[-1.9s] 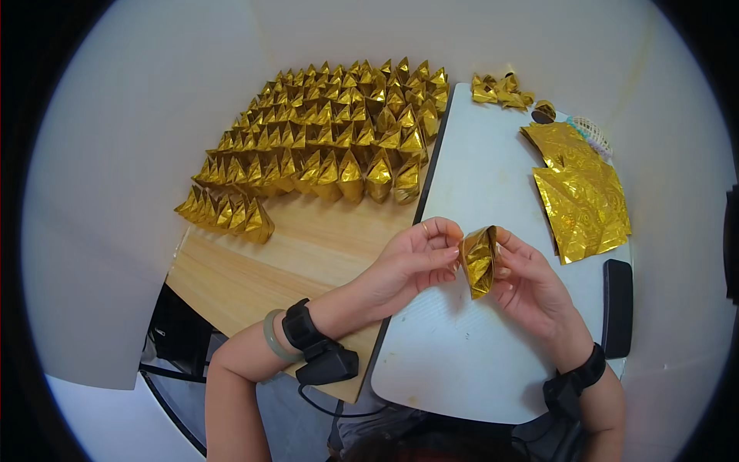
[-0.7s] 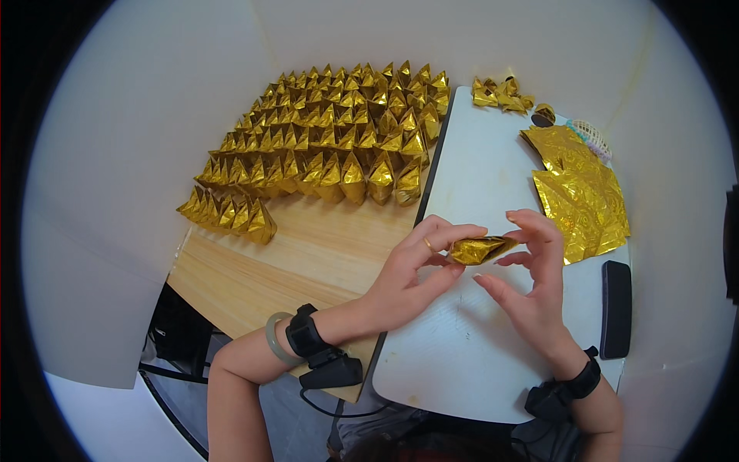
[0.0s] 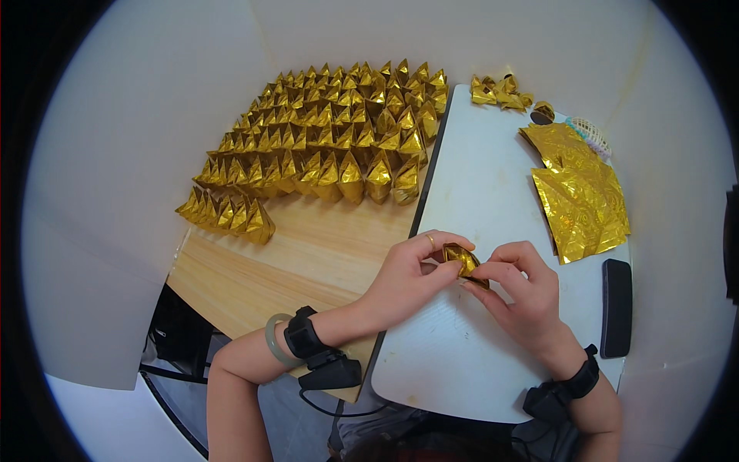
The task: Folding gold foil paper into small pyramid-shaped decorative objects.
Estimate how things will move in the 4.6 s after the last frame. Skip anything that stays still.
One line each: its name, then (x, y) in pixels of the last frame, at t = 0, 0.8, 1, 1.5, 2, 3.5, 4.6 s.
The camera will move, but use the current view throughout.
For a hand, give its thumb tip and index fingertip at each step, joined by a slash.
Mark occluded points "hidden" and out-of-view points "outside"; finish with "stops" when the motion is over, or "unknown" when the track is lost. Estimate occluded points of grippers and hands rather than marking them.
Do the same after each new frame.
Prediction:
folded gold foil ingot: (465, 263) (473, 274) (482, 271) (480, 268) (483, 267) (470, 270) (462, 293)
left hand: (457, 266)/(469, 246) (462, 276)/(473, 232) (453, 254)/(477, 236) (451, 248)/(461, 234) (462, 257)/(469, 238) (465, 280)/(466, 240) (453, 280)/(457, 288)
right hand: (468, 286)/(480, 273) (487, 258)/(472, 263) (494, 250)/(480, 259) (498, 252)/(488, 259) (499, 245)/(484, 253) (494, 251)/(483, 245) (503, 295)/(488, 288)

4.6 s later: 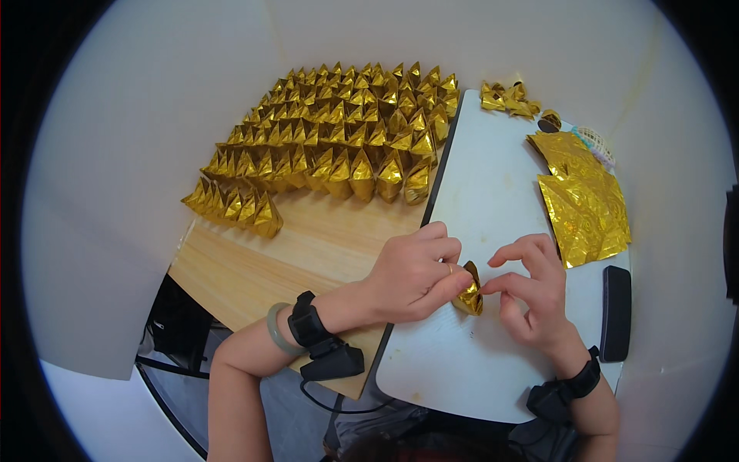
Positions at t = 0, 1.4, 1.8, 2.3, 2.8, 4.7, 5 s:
folded gold foil ingot: (469, 292) (297, 221) (295, 222) (297, 222) (297, 222) (289, 220) (288, 213)
left hand: (461, 278)/(464, 287) (296, 242)/(292, 236) (288, 232)/(286, 226) (276, 254)/(278, 244) (288, 246)/(288, 225) (293, 223)/(291, 211) (316, 221)/(318, 215)
right hand: (508, 295)/(494, 288) (481, 274)/(475, 256) (480, 277)/(472, 272) (479, 278)/(470, 272) (482, 277)/(474, 272) (501, 264)/(498, 252) (542, 227)/(565, 194)

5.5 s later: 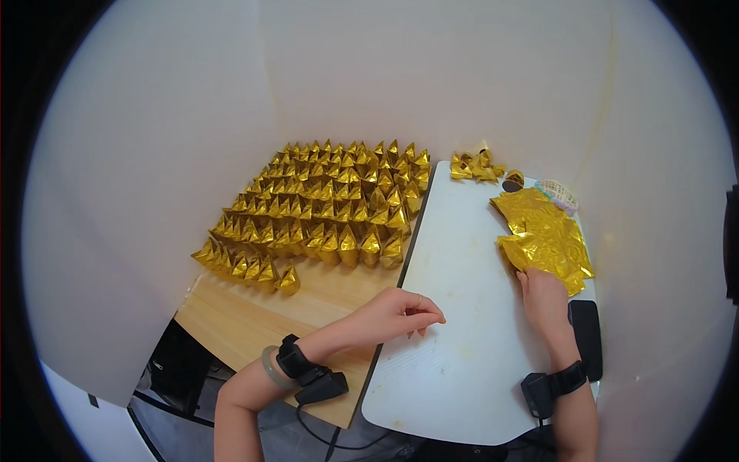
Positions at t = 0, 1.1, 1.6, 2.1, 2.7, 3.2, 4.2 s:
gold foil paper with tan backing: (545, 261) (471, 292) (465, 315) (463, 319) (454, 307) stops
left hand: (435, 321)/(440, 323) (415, 314)/(437, 296) (413, 330)/(437, 330) (419, 314)/(434, 309) (434, 346)/(456, 325) (423, 337)/(450, 325) (428, 329)/(441, 309)
right hand: (519, 278)/(529, 281) (513, 267)/(505, 263) (513, 299)/(499, 286) (504, 318)/(498, 303) (487, 303)/(494, 268) (476, 327)/(472, 288) (474, 342)/(466, 329)

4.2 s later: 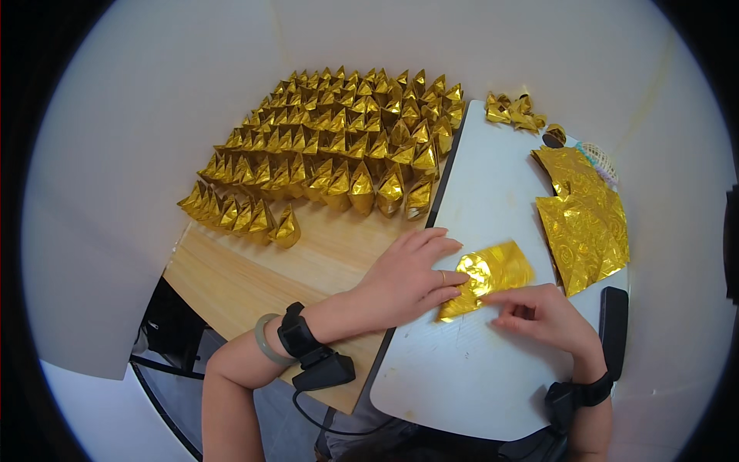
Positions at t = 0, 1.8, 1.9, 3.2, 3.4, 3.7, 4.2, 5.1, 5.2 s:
gold foil paper with tan backing: (485, 277) (477, 298) (475, 298) (473, 288) (473, 288) (477, 283) (476, 298) (477, 296) (469, 301)
left hand: (450, 297)/(467, 274) (446, 314)/(459, 297) (447, 314)/(462, 294) (440, 316)/(468, 276) (447, 321)/(466, 289) (454, 303)/(459, 289) (450, 300)/(467, 290) stops
right hand: (501, 320)/(493, 302) (506, 293)/(500, 268) (497, 302)/(495, 267) (493, 317)/(499, 284) (490, 312)/(495, 286) (491, 301)/(492, 287) (486, 291)/(491, 268) (499, 287)/(497, 267) (489, 296)/(485, 279)

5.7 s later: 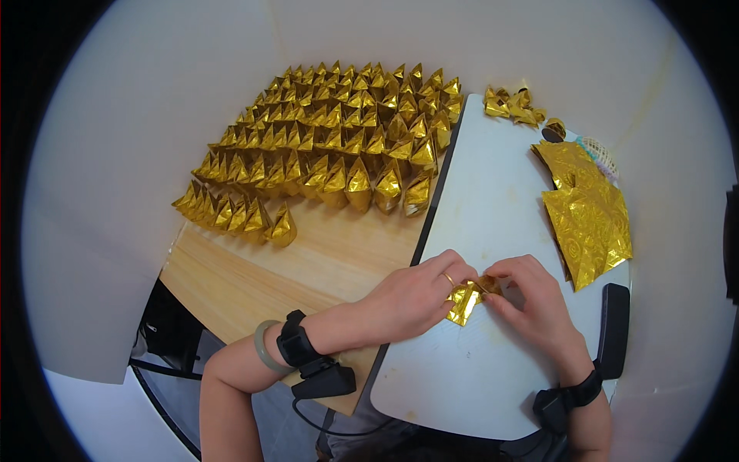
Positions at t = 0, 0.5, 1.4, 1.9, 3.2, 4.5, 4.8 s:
gold foil paper with tan backing: (469, 298) (476, 294) (475, 301) (465, 321) (468, 285) (470, 302) (483, 284)
left hand: (451, 307)/(469, 279) (460, 319)/(476, 276) (459, 309)/(477, 287) (461, 310)/(484, 273) (454, 300)/(453, 276) (463, 300)/(471, 286) (465, 279)/(471, 267)
right hand: (491, 298)/(493, 279) (505, 293)/(502, 284) (494, 295)/(509, 275) (479, 301)/(490, 275) (488, 296)/(483, 275) (468, 305)/(488, 286) (511, 269)/(477, 268)

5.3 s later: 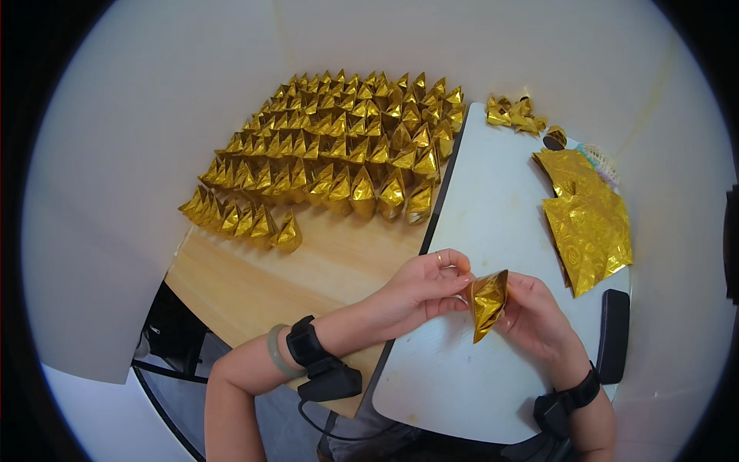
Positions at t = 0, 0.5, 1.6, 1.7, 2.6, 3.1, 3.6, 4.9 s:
gold foil paper with tan backing: (487, 301) (476, 296) (475, 291) (474, 291) (453, 277) (270, 229) (267, 228) (263, 224)
left hand: (461, 283)/(471, 269) (466, 303)/(472, 270) (460, 318)/(469, 288) (458, 317)/(466, 292) (424, 289)/(425, 277) (257, 240)/(257, 236) (271, 239)/(270, 233) (271, 240)/(269, 232)
right hand: (504, 276)/(486, 290) (500, 276)/(484, 289) (512, 305)/(504, 287) (506, 307)/(498, 288) (522, 295)/(521, 268) (522, 277)/(526, 239) (515, 276)/(521, 237) (511, 277)/(510, 252)

